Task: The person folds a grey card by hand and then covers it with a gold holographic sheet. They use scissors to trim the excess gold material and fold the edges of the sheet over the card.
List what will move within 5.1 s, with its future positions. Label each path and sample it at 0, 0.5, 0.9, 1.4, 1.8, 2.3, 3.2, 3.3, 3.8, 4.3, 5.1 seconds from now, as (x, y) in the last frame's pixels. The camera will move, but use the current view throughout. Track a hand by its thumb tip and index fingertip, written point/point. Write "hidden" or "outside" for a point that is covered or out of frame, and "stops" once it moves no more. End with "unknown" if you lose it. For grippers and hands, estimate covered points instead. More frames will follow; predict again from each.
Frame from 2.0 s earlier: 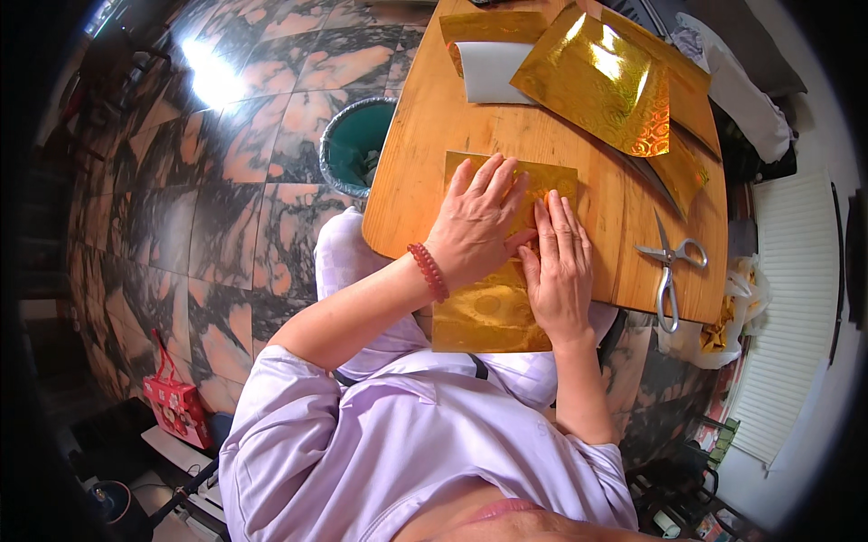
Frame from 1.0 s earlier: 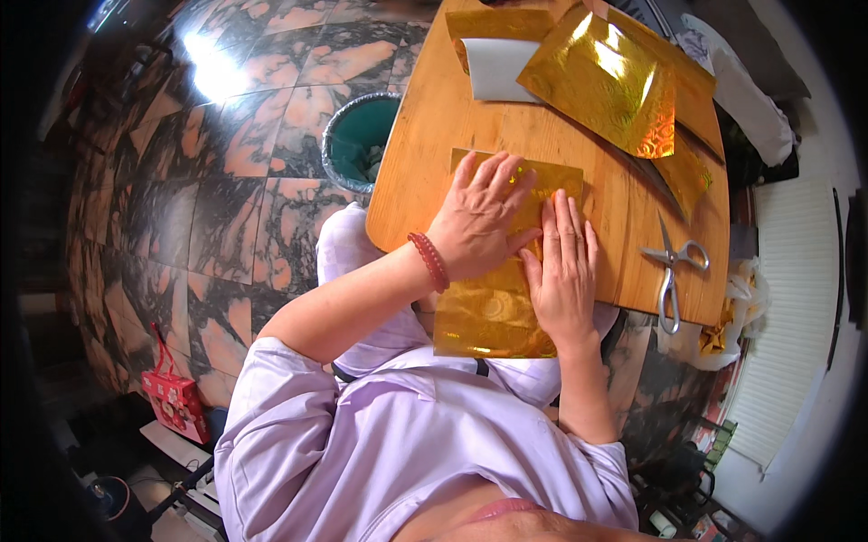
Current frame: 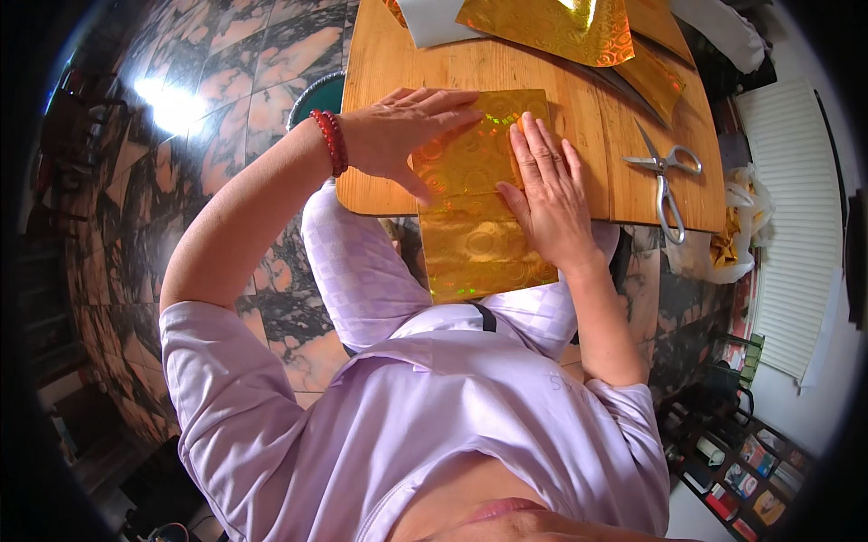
large gold holographic sheet with grey back: (481, 198) (479, 194) (483, 194) (487, 195) (490, 196) (498, 201) (499, 212) (497, 212) (484, 209) stops
silver scissors: (660, 165) (660, 165) (660, 165) (660, 165) (657, 163) (630, 225) (589, 224) (580, 220) (577, 225) (575, 226) (558, 228)
right hand: (498, 186)/(516, 127) (461, 239)/(465, 188) (545, 218)/(544, 188) (566, 210)/(579, 189) (652, 182)/(668, 176) (625, 245)/(640, 245) (589, 242)/(603, 239) (577, 240)/(594, 234) (580, 245)/(594, 240) (577, 246)/(590, 243) (560, 247)/(571, 249)

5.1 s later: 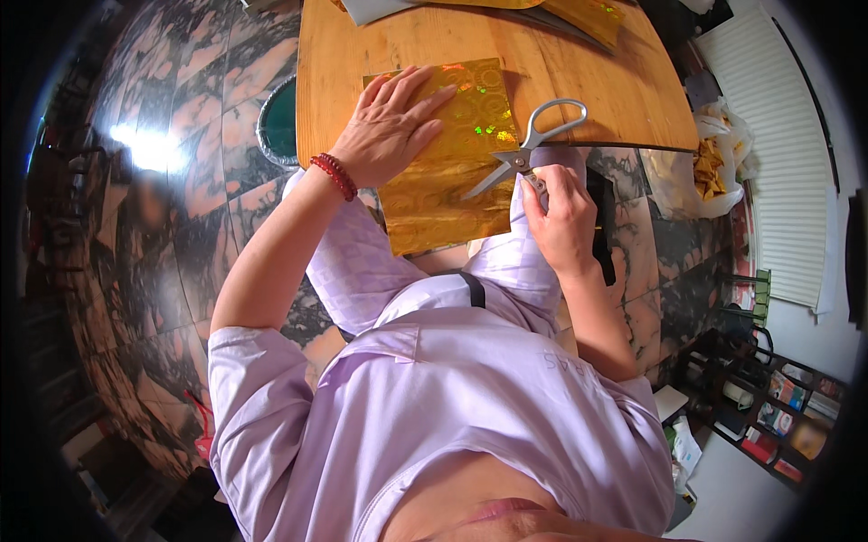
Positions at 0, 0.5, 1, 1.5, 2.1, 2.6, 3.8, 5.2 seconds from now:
large gold holographic sheet with grey back: (442, 163) (442, 163) (439, 163) (440, 165) (437, 167) (433, 172) (420, 190) (440, 190)
silver scissors: (518, 160) (507, 161) (497, 162) (483, 163) (466, 168) (460, 172) (424, 168) (572, 75)
left hand: (436, 124)/(451, 87) (441, 124)/(452, 84) (443, 125)/(453, 84) (444, 123)/(454, 84) (441, 121)/(455, 84) (430, 115)/(452, 83) (426, 125)/(453, 96) (420, 148)/(448, 83)
right hand: (527, 181)/(538, 179) (514, 183)/(527, 180) (504, 185)/(517, 180) (494, 186)/(506, 180) (477, 192)/(489, 184) (474, 193)/(485, 184) (441, 190)/(448, 177) (503, 196)/(484, 177)

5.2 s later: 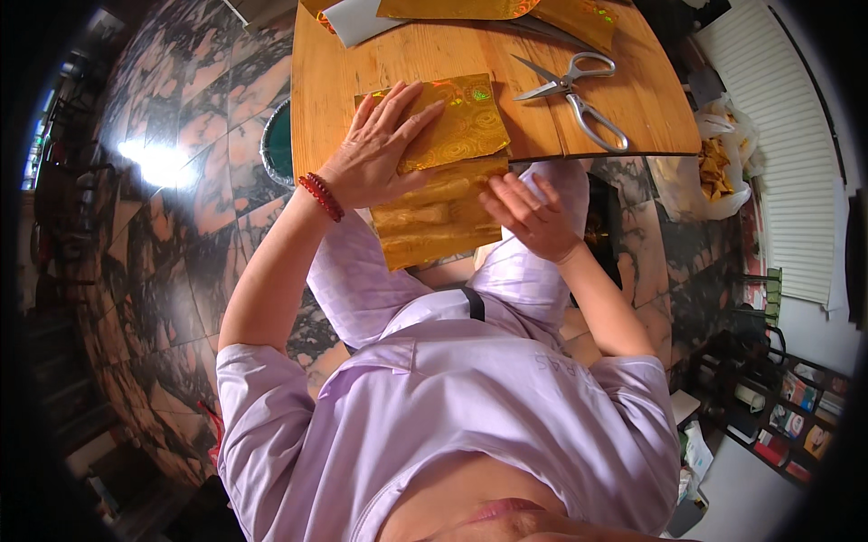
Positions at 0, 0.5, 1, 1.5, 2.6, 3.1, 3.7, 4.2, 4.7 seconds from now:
large gold holographic sheet with grey back: (437, 210) (435, 191) (434, 165) (438, 142) (443, 145) (441, 146) (442, 153) (437, 141) (428, 132)
small gold holographic piece: (454, 119) (435, 85) (432, 44) (375, 8) (341, 27) (290, 2) outside stops
left hand: (416, 168)/(439, 102) (407, 129)/(429, 75) (381, 65)/(402, 17) (351, 6)/outside (313, 42)/(323, 46) (267, 6)/outside (424, 119)/(431, 74) (420, 156)/(422, 109) (355, 73)/(378, 110)
right hand: (502, 212)/(481, 194) (498, 225)/(467, 206) (497, 219)/(468, 194) (501, 205)/(471, 183) (509, 202)/(473, 183) (507, 202)/(475, 185) (506, 206)/(475, 188) (497, 190)/(488, 174) (475, 129)/(484, 97)

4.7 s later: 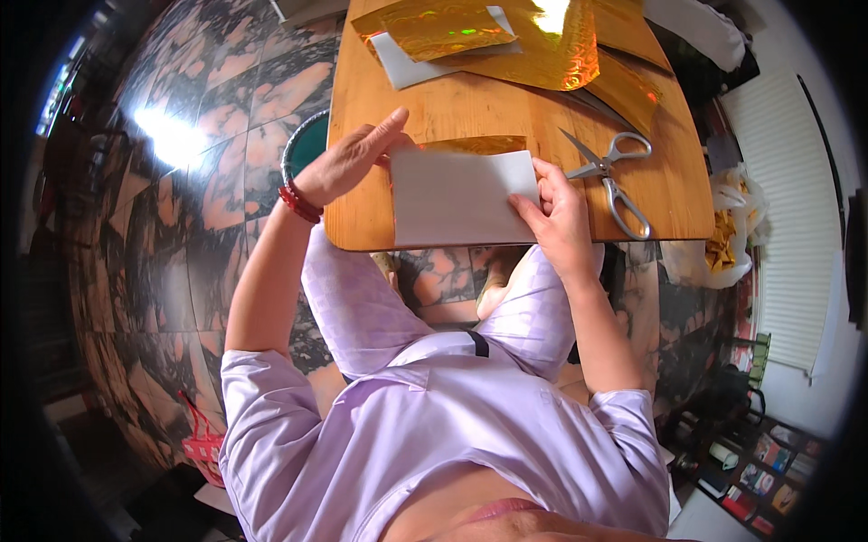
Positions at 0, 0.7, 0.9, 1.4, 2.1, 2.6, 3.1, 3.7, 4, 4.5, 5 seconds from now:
left hand: (402, 122)/(416, 160) (432, 158)/(431, 147) (428, 155)/(429, 143) (427, 148)/(426, 141) (431, 143)/(425, 140) (431, 144)/(427, 139) (453, 169)/(453, 152) (491, 214)/(472, 153) (494, 222)/(471, 154) (492, 220)/(467, 154) (488, 214)/(462, 157)
right hand: (509, 197)/(522, 163) (511, 201)/(522, 174) (510, 198)/(518, 175) (510, 192)/(518, 171) (509, 191)/(516, 171) (509, 190)/(516, 171) (514, 189)/(517, 169) (517, 187)/(518, 167) (490, 201)/(490, 163) (478, 238)/(486, 182) (477, 239)/(488, 175)

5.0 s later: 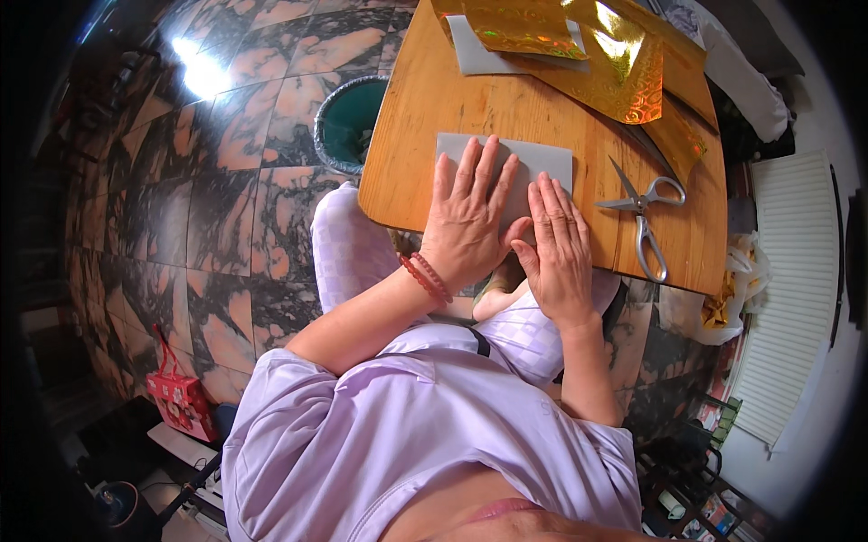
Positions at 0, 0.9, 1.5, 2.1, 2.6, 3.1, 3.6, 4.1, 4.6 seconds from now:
large gold holographic sheet with grey back: (515, 190) (516, 171) (503, 169) (496, 173) (491, 169) (505, 175) (505, 171) (526, 171) (526, 171)
silver scissors: (640, 205) (640, 205) (640, 205) (640, 205) (640, 205) (640, 205) (640, 205) (637, 203) (623, 242)
left hand: (523, 220)/(513, 159) (515, 196)/(513, 139) (522, 182)/(528, 131) (464, 205)/(508, 146) (430, 207)/(505, 148) (426, 207)/(499, 146) (422, 207)/(501, 145) (504, 203)/(518, 146) (499, 207)/(531, 144)
right hand: (509, 243)/(535, 183) (529, 174)/(544, 133) (530, 178)/(543, 132) (527, 175)/(542, 133) (475, 213)/(490, 162) (494, 257)/(517, 209) (540, 258)/(560, 219) (629, 218)/(642, 219) (620, 261)/(634, 264)

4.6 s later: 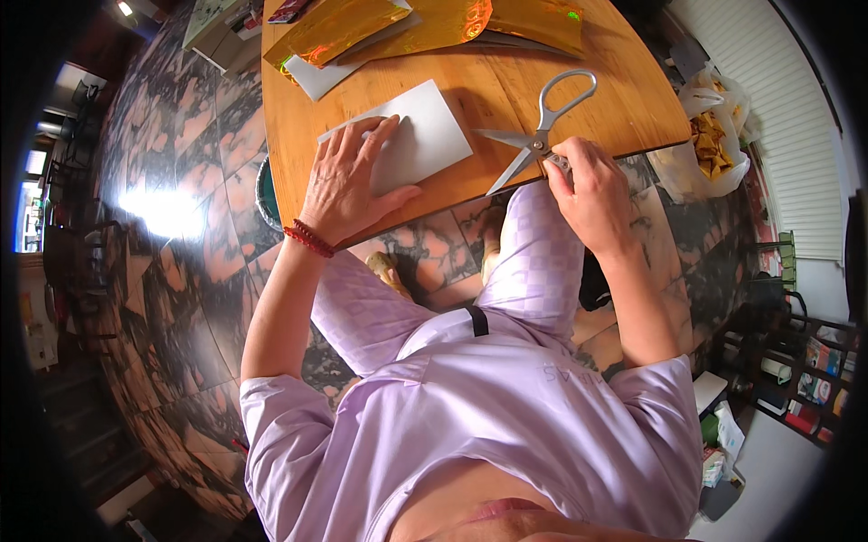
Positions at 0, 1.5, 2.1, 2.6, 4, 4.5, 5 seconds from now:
large gold holographic sheet with grey back: (410, 141) hidden (412, 168) (414, 169) hidden (409, 168) (406, 167)
silver scissors: (537, 144) (522, 189) (520, 197) (508, 202) (469, 217) (452, 218) (424, 220)
right hand: (551, 163)/(563, 157) (535, 206)/(545, 198) (532, 216)/(541, 207) (521, 220)/(528, 210) (483, 234)/(488, 224) (467, 238)/(471, 228) (446, 240)/(448, 228)

